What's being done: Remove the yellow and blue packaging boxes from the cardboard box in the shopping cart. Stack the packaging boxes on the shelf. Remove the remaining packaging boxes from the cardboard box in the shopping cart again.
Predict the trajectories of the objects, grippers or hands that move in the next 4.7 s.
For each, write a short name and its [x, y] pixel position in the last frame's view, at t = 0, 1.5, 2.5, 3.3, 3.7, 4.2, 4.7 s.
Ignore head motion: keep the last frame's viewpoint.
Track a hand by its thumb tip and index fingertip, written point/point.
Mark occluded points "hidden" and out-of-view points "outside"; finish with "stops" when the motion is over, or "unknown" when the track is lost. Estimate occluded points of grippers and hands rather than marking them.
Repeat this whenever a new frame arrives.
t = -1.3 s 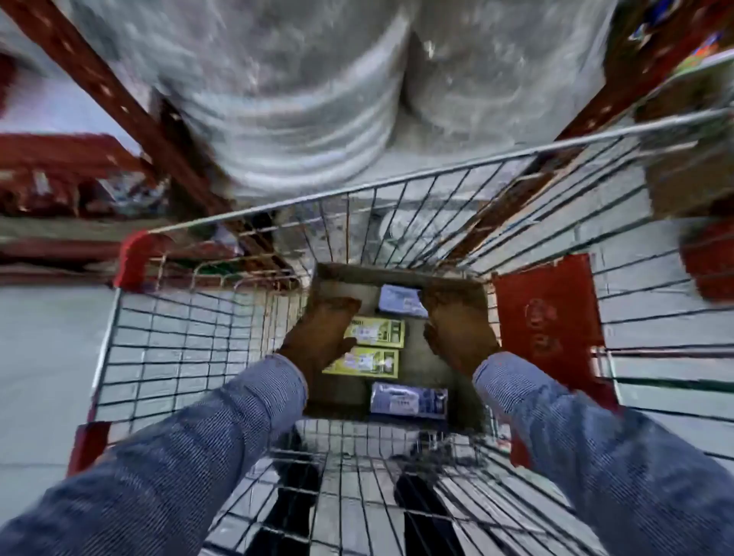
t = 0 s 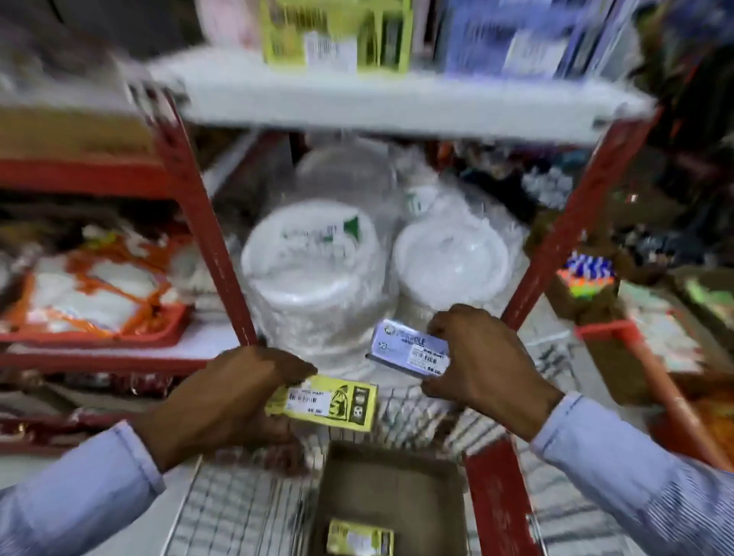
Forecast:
yellow packaging box: [325, 401] outside stops
blue packaging box: [411, 350] outside stops
yellow packaging box: [360, 540] hidden hidden [373, 529] [373, 530] [368, 457] [343, 240]
blue packaging box: [394, 553] [394, 553] [394, 553] [394, 553] [389, 555] [398, 502] [451, 323]
left hand: [310, 434]/[321, 376] outside [371, 264]/[375, 157] [354, 537]/[364, 492] [354, 542]/[362, 510] [357, 480]/[366, 445] [323, 283]/[328, 210]
right hand: [426, 391]/[435, 352] outside [461, 247]/[493, 141] outside/[409, 539] outside [414, 539]/[415, 501] [479, 367]/[482, 321]

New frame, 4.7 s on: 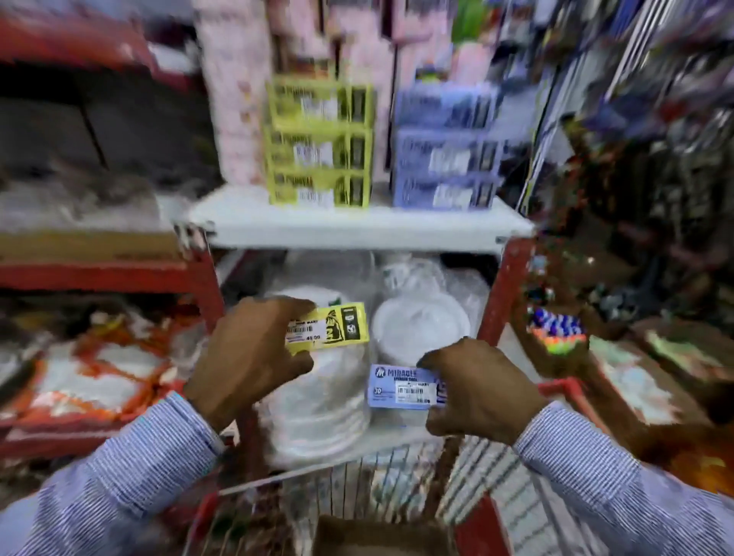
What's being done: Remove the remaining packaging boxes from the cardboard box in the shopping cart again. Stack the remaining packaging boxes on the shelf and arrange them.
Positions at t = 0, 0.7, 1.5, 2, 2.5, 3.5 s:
yellow packaging box: [327, 327] [324, 76] [332, 94] [308, 95] stops
blue packaging box: [406, 387] [457, 78] [479, 81] [455, 87] [455, 87] [440, 100]
left hand: [312, 361]/[315, 306] [317, 110]/[313, 39] [310, 94]/[329, 76] [274, 95]/[291, 54] [277, 101]/[291, 49] [401, 135]/[420, 82]
right hand: [433, 421]/[435, 384] [484, 103]/[490, 60] [397, 90]/[393, 31] [336, 105]/[315, 43] [338, 106]/[319, 48] [442, 135]/[454, 74]

